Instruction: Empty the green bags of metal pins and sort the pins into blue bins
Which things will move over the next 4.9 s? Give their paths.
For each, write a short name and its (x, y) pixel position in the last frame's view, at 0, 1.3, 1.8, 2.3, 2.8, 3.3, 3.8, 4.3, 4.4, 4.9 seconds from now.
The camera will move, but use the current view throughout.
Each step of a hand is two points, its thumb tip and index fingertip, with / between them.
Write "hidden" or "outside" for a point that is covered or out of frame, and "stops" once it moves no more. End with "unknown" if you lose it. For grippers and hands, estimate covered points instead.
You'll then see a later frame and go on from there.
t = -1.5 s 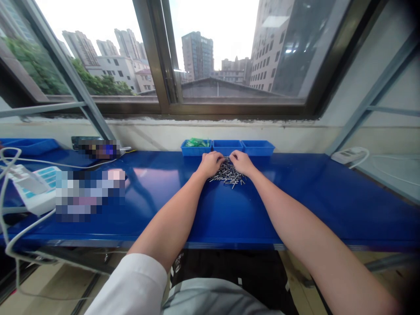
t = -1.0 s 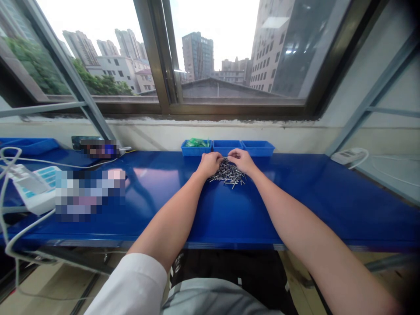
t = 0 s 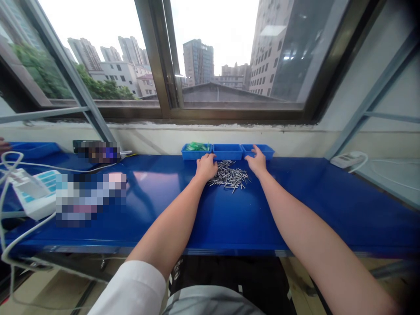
small bunch of metal pins: hidden hidden hidden hidden (225, 162) (227, 162) (233, 160) hidden hidden hidden
left hand: (215, 162)/(216, 157) (223, 168)/(221, 166) (223, 168)/(221, 166) (223, 167)/(225, 161) (222, 161)/(224, 163) (224, 161)/(223, 166) (219, 159)/(220, 156) (214, 160)/(217, 157) (215, 160)/(217, 157) (225, 169)/(223, 164)
right hand: (247, 157)/(251, 145) (227, 170)/(225, 170) (227, 169)/(226, 170) (228, 164)/(226, 165) (226, 163)/(227, 161) (231, 158)/(230, 161) (240, 156)/(238, 159) (252, 154)/(256, 144) (251, 156)/(254, 146) (226, 170)/(227, 172)

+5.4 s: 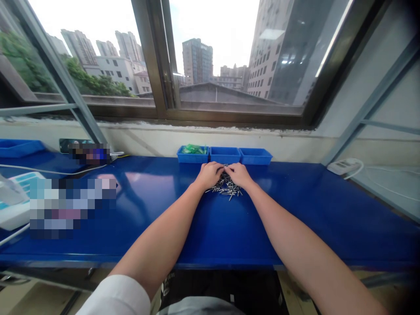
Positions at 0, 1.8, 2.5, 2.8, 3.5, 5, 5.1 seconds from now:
right hand: (225, 168)/(226, 176) (246, 162)/(253, 151) (239, 166)/(239, 159) (224, 174)/(225, 168) (227, 175)/(225, 175) (224, 169)/(223, 167) (225, 169)/(225, 167)

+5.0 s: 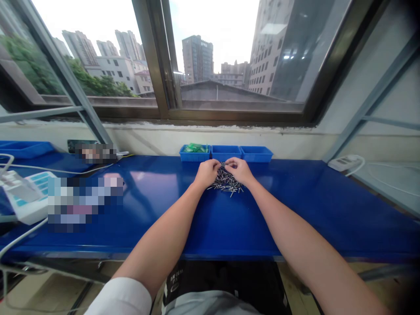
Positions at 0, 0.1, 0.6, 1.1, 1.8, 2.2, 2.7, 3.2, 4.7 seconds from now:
small bunch of metal pins: (222, 164) (223, 164) (231, 162) hidden hidden hidden hidden hidden hidden
left hand: (219, 166)/(222, 167) (219, 165)/(221, 167) (215, 165)/(216, 161) (216, 168)/(215, 165) (218, 169)/(214, 163) (222, 173)/(218, 167) (223, 174)/(220, 170) (223, 170)/(224, 170) (214, 170)/(214, 165)
right hand: (226, 167)/(225, 165) (226, 167)/(226, 165) (237, 160)/(235, 161) (246, 161)/(247, 153) (243, 164)/(245, 153) (228, 172)/(228, 171) (228, 171)/(228, 174) (226, 166)/(226, 171) (233, 165)/(237, 150)

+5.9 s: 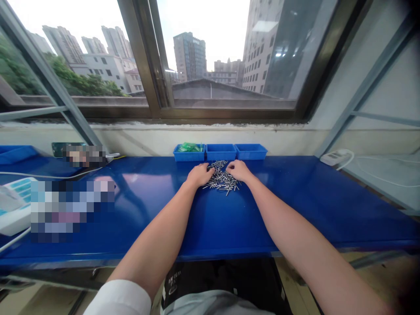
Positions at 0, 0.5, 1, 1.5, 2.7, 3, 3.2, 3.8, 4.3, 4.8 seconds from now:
small bunch of metal pins: hidden hidden hidden (220, 164) (243, 150) hidden hidden hidden hidden hidden
left hand: (214, 168)/(210, 165) (215, 168)/(213, 167) (219, 169)/(219, 164) (219, 166)/(221, 165) (209, 165)/(210, 160) (213, 167)/(211, 161) (217, 170)/(213, 164) (217, 170)/(215, 164) (221, 170)/(224, 164) (220, 167)/(220, 168)
right hand: (228, 170)/(227, 171) (225, 170)/(227, 172) (224, 165)/(225, 169) (220, 163)/(222, 167) (244, 157)/(246, 149) (238, 160)/(240, 149) (225, 169)/(226, 166) (222, 167)/(220, 168) (218, 167)/(223, 166) (221, 162)/(222, 166)

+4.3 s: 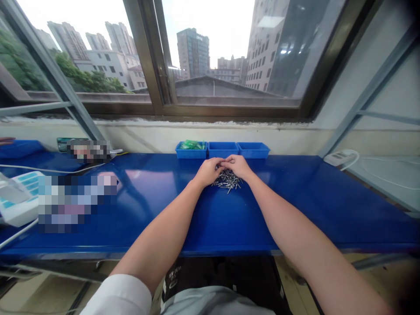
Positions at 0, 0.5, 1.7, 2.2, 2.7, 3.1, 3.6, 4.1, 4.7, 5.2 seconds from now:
left hand: (223, 168)/(226, 162) (222, 165)/(222, 166) (214, 161)/(214, 158) (215, 164)/(214, 159) (219, 167)/(216, 164) (218, 168)/(217, 165) (219, 168)/(215, 161) (219, 168)/(215, 162) (218, 165)/(215, 161) (221, 165)/(224, 165)
right hand: (220, 164)/(225, 164) (223, 160)/(224, 163) (224, 160)/(230, 147) (224, 158)/(229, 150) (220, 169)/(222, 166) (224, 168)/(222, 168) (223, 170)/(223, 169) (223, 170)/(222, 170) (223, 167)/(221, 168) (221, 161)/(224, 161)

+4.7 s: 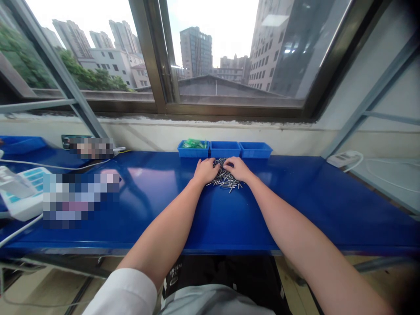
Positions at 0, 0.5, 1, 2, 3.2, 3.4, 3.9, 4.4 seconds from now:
left hand: (219, 164)/(217, 160) (223, 164)/(225, 165) (221, 163)/(222, 159) (214, 163)/(214, 158) (218, 167)/(218, 166) (218, 165)/(218, 163) (222, 165)/(224, 163) (218, 161)/(220, 162)
right hand: (224, 166)/(223, 167) (223, 160)/(226, 161) (229, 155)/(230, 160) (242, 159)/(249, 147) (226, 167)/(227, 170) (227, 166)/(228, 170) (224, 161)/(223, 165) (226, 161)/(227, 161)

